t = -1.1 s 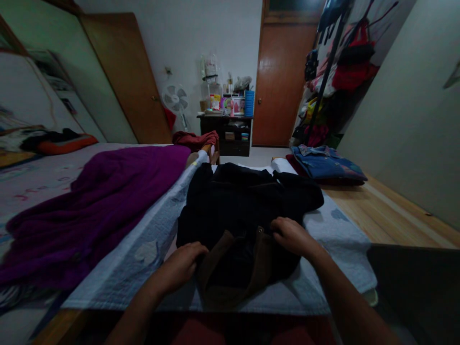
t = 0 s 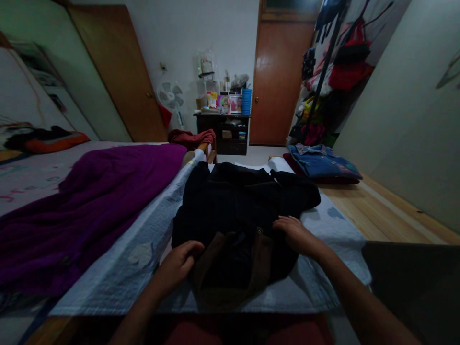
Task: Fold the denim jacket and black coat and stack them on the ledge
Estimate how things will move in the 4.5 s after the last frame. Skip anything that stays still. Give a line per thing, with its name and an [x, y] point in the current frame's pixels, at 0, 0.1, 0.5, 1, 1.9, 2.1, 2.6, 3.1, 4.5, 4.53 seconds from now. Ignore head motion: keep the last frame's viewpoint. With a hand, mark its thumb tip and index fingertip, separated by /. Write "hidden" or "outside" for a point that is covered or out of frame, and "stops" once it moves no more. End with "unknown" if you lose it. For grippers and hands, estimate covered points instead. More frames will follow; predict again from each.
black coat with brown collar: [237, 218] [237, 219] [238, 220] [239, 220] [238, 220] [237, 221] [237, 220] [238, 221] [245, 205] [244, 205]
left hand: [193, 258]/[205, 250] [182, 268]/[197, 261] [184, 278]/[203, 260] [188, 266]/[205, 254] [211, 232]/[211, 230] [206, 238]/[208, 236] [176, 272]/[198, 254] [177, 280]/[198, 253] [188, 242]/[191, 241] [187, 243]/[190, 241]
right hand: [288, 236]/[271, 230] [293, 244]/[276, 239] [297, 241]/[284, 241] [302, 243]/[296, 247] [265, 247]/[260, 236] [276, 250]/[273, 250] [288, 272]/[281, 266] [291, 271]/[285, 271] [303, 220]/[300, 218] [304, 220]/[300, 218]

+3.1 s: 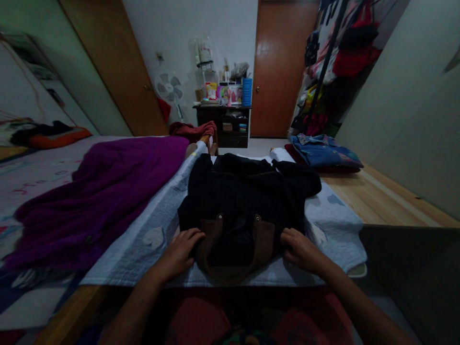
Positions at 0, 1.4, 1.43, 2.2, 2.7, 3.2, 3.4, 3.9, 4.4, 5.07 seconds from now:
black coat with brown collar: [241, 207] [248, 192] [247, 191] [249, 195] [246, 188] [244, 191] [243, 190] [244, 183] [245, 199] [246, 215]
left hand: [187, 259]/[205, 236] [196, 226]/[199, 224] [194, 226]/[198, 225] [192, 210]/[202, 198] [203, 195]/[206, 189] [210, 197]/[206, 185] [209, 192]/[210, 185] [202, 171]/[203, 167] [182, 168]/[185, 166] [196, 182]/[199, 183]
right hand: [291, 250]/[286, 250] [304, 205]/[300, 204] [304, 204]/[301, 203] [295, 229]/[283, 226] [282, 193]/[278, 190] [272, 201]/[273, 183] [273, 199]/[271, 188] [281, 176]/[280, 178] [297, 184]/[291, 183] [287, 192]/[285, 197]

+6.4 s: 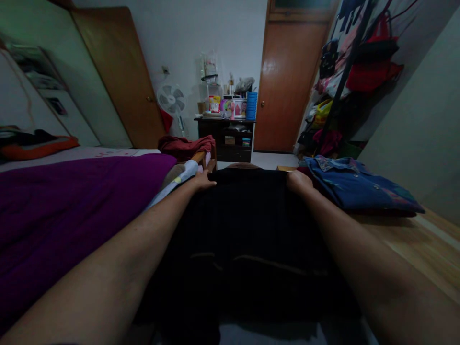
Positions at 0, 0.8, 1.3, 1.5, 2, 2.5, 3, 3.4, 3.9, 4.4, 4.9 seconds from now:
black coat with brown collar: [248, 240] [241, 244] [238, 248] [238, 251] [241, 253] [236, 246] [236, 243] [236, 241] stops
left hand: [217, 187]/[210, 174] [232, 242]/[238, 223] outside/[208, 283] [179, 318]/[207, 282] [192, 305]/[209, 266] [241, 313]/[238, 267] [236, 313]/[238, 268] [236, 314]/[238, 268] unknown
right hand: [286, 183]/[286, 182] [283, 219]/[279, 207] [355, 314]/[333, 261] [354, 302]/[332, 272] [382, 239]/[365, 222] [291, 264]/[294, 262] [266, 233]/[270, 220] [275, 221]/[272, 218] [279, 211]/[275, 212] [289, 211]/[284, 212] [275, 213]/[275, 212]

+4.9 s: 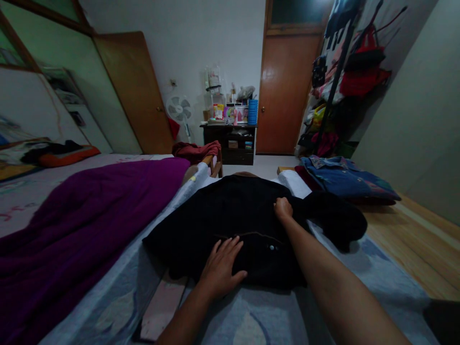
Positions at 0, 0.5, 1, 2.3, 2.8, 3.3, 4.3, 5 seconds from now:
black coat with brown collar: [241, 226] [241, 226] [239, 231] [245, 230] [246, 231] [245, 232] [245, 236] [242, 260]
left hand: [242, 275]/[244, 243] [241, 274]/[244, 244] [202, 267]/[200, 246] [195, 216]/[179, 187] [212, 266]/[188, 240] [201, 250]/[192, 227] [191, 278]/[191, 243] [160, 284]/[172, 258]
right hand: [275, 204]/[275, 204] [282, 199]/[279, 200] [296, 222]/[300, 235] unknown

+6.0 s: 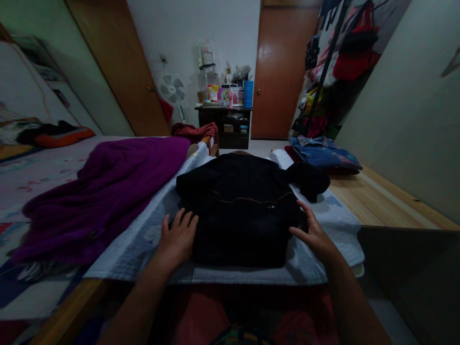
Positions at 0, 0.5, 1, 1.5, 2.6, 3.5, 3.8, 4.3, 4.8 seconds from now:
left hand: [187, 238]/[201, 219] [235, 250]/[239, 234] [228, 238]/[237, 232] [229, 255]/[237, 247] [240, 254]/[252, 250] [245, 223]/[246, 211] [250, 232]/[249, 219] [259, 210]/[253, 199] [266, 203]/[262, 193]
right hand: [291, 225]/[296, 202] [265, 248]/[263, 218] [287, 232]/[279, 222] [292, 227]/[293, 220] [322, 243]/[306, 229] [314, 222]/[310, 215] [306, 211]/[304, 206] [307, 176]/[313, 170] [324, 164]/[322, 164]

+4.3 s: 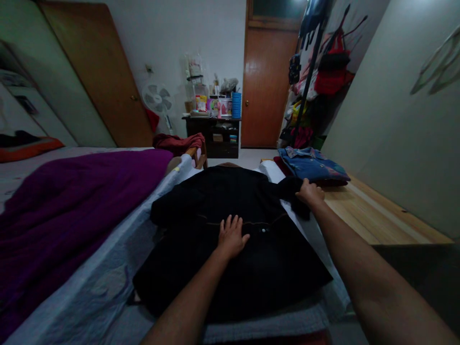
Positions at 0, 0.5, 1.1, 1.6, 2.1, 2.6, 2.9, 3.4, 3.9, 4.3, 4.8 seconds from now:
left hand: [248, 234]/[242, 219] [255, 225]/[251, 212] [257, 228]/[253, 214] [257, 225]/[253, 216] [267, 209]/[263, 197] [273, 214]/[268, 200] [266, 209]/[265, 200] [243, 209]/[241, 199] [219, 209]/[223, 195] [171, 218]/[166, 196] [201, 192]/[205, 175]
right hand: [298, 192]/[304, 185] [315, 179]/[312, 178] [282, 189]/[278, 191] [280, 182]/[281, 181] [278, 179]/[279, 177] [275, 174]/[275, 172] [249, 184]/[251, 182] [250, 190]/[253, 185] [236, 201]/[239, 194] [230, 209]/[229, 203] [229, 212]/[230, 201]

